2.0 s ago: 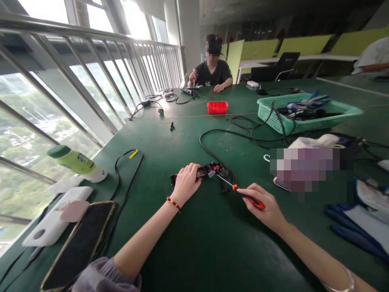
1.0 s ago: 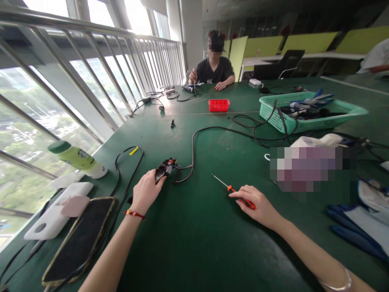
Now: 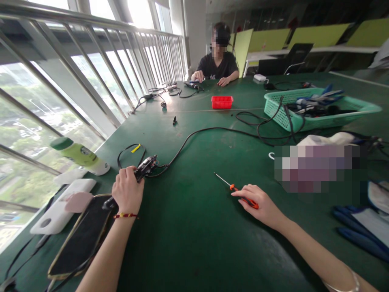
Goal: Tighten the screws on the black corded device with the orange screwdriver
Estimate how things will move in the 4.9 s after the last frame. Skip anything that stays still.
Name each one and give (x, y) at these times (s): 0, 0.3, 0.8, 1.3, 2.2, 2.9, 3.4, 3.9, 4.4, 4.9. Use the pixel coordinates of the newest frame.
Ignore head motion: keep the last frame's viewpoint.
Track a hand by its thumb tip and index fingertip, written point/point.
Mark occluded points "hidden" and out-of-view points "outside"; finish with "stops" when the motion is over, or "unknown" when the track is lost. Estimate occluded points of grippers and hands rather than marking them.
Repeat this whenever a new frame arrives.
black corded device: (134, 178) (136, 179) (136, 175) (204, 171) (205, 165) (205, 165) (205, 165) (205, 165) (201, 166) (199, 166)
orange and black screwdriver: (238, 192) (238, 193) (238, 191) (252, 181) (248, 181) (250, 181) (249, 186) (244, 194) stops
left hand: (140, 176)/(137, 170) (141, 178)/(138, 171) (141, 174)/(138, 167) (204, 174)/(207, 164) (160, 174)/(161, 171) (209, 202)/(214, 199) (206, 198)/(208, 199) (198, 179)/(201, 179) (206, 169)/(209, 170) (203, 184)/(207, 178)
right hand: (241, 201)/(232, 197) (241, 200)/(232, 197) (241, 200)/(232, 197) (250, 189)/(244, 184) (247, 189)/(242, 184) (249, 189)/(242, 184) (250, 194)/(244, 193) (248, 202)/(241, 202) stops

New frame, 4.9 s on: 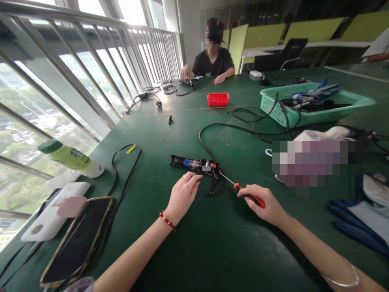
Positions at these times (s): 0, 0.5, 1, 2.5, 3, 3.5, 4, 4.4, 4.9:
orange and black screwdriver: (242, 190) (242, 189) (242, 189) (248, 176) (230, 154) stops
left hand: (200, 183)/(204, 177) (203, 192)/(206, 192) (211, 172)/(214, 171) (208, 170)/(204, 157) (209, 167)/(205, 155) (215, 167)/(210, 155) stops
right hand: (246, 198)/(239, 199) (246, 197)/(239, 198) (246, 197)/(238, 198) (250, 176)/(248, 175) (228, 143)/(228, 152) (230, 139)/(229, 151) (230, 139)/(230, 152) (231, 135)/(229, 151) (234, 146)/(235, 143)

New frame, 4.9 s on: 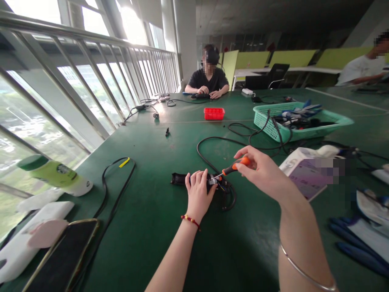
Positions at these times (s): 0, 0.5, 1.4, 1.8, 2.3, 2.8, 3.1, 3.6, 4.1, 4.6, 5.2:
black corded device: (198, 181) (198, 181) (192, 176) (192, 176) (192, 175) (192, 176) (192, 177) (192, 178) (192, 179) (192, 179) (192, 175)
orange and black screwdriver: (230, 170) (231, 170) (222, 174) (220, 174) (221, 173) (220, 180) (218, 173) (214, 171) (211, 179) (211, 171) (209, 166)
left hand: (214, 184)/(209, 170) (215, 185)/(211, 172) (203, 183)/(201, 168) (203, 183)/(199, 165) (184, 179)/(187, 165) (179, 179)/(188, 171) (180, 177)/(188, 171) (180, 176)/(189, 172) (193, 170)/(194, 166) (195, 168)/(195, 172) (196, 167)/(197, 171)
right hand: (235, 164)/(235, 160) (234, 165)/(234, 165) (224, 171)/(222, 162) (222, 166)/(220, 167) (224, 169)/(221, 167) (221, 174)/(218, 177) (221, 175)/(216, 171) (216, 175)/(207, 159) (205, 177)/(213, 182) (206, 163)/(213, 174) (200, 161)/(202, 163)

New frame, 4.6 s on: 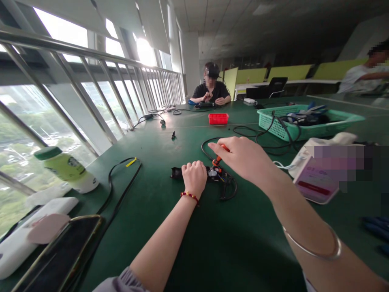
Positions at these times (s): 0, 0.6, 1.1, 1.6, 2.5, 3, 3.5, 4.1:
orange and black screwdriver: (219, 156) (216, 152) (229, 186) (234, 184) (245, 189) (245, 186) (244, 189) (242, 193)
right hand: (214, 146)/(221, 160) (207, 146)/(209, 151) (235, 193)/(232, 188) (236, 193)/(235, 189) (247, 194)/(246, 192) (255, 191)/(251, 182) (252, 199)/(252, 184) (250, 203)/(248, 190)

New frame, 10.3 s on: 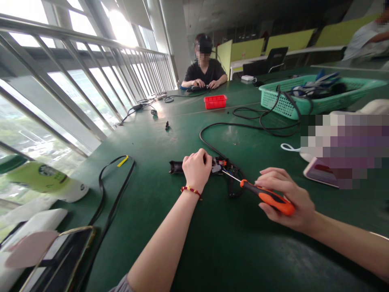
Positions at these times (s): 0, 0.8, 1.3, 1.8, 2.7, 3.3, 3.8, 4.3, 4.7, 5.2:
right hand: (259, 202)/(259, 187) (259, 200)/(262, 186) (260, 199)/(263, 187) (257, 202)/(258, 192) (257, 204)/(258, 193) (260, 202)/(258, 190) (260, 207)/(252, 205) (258, 203)/(251, 199) (256, 202)/(251, 191) (269, 201)/(255, 182)

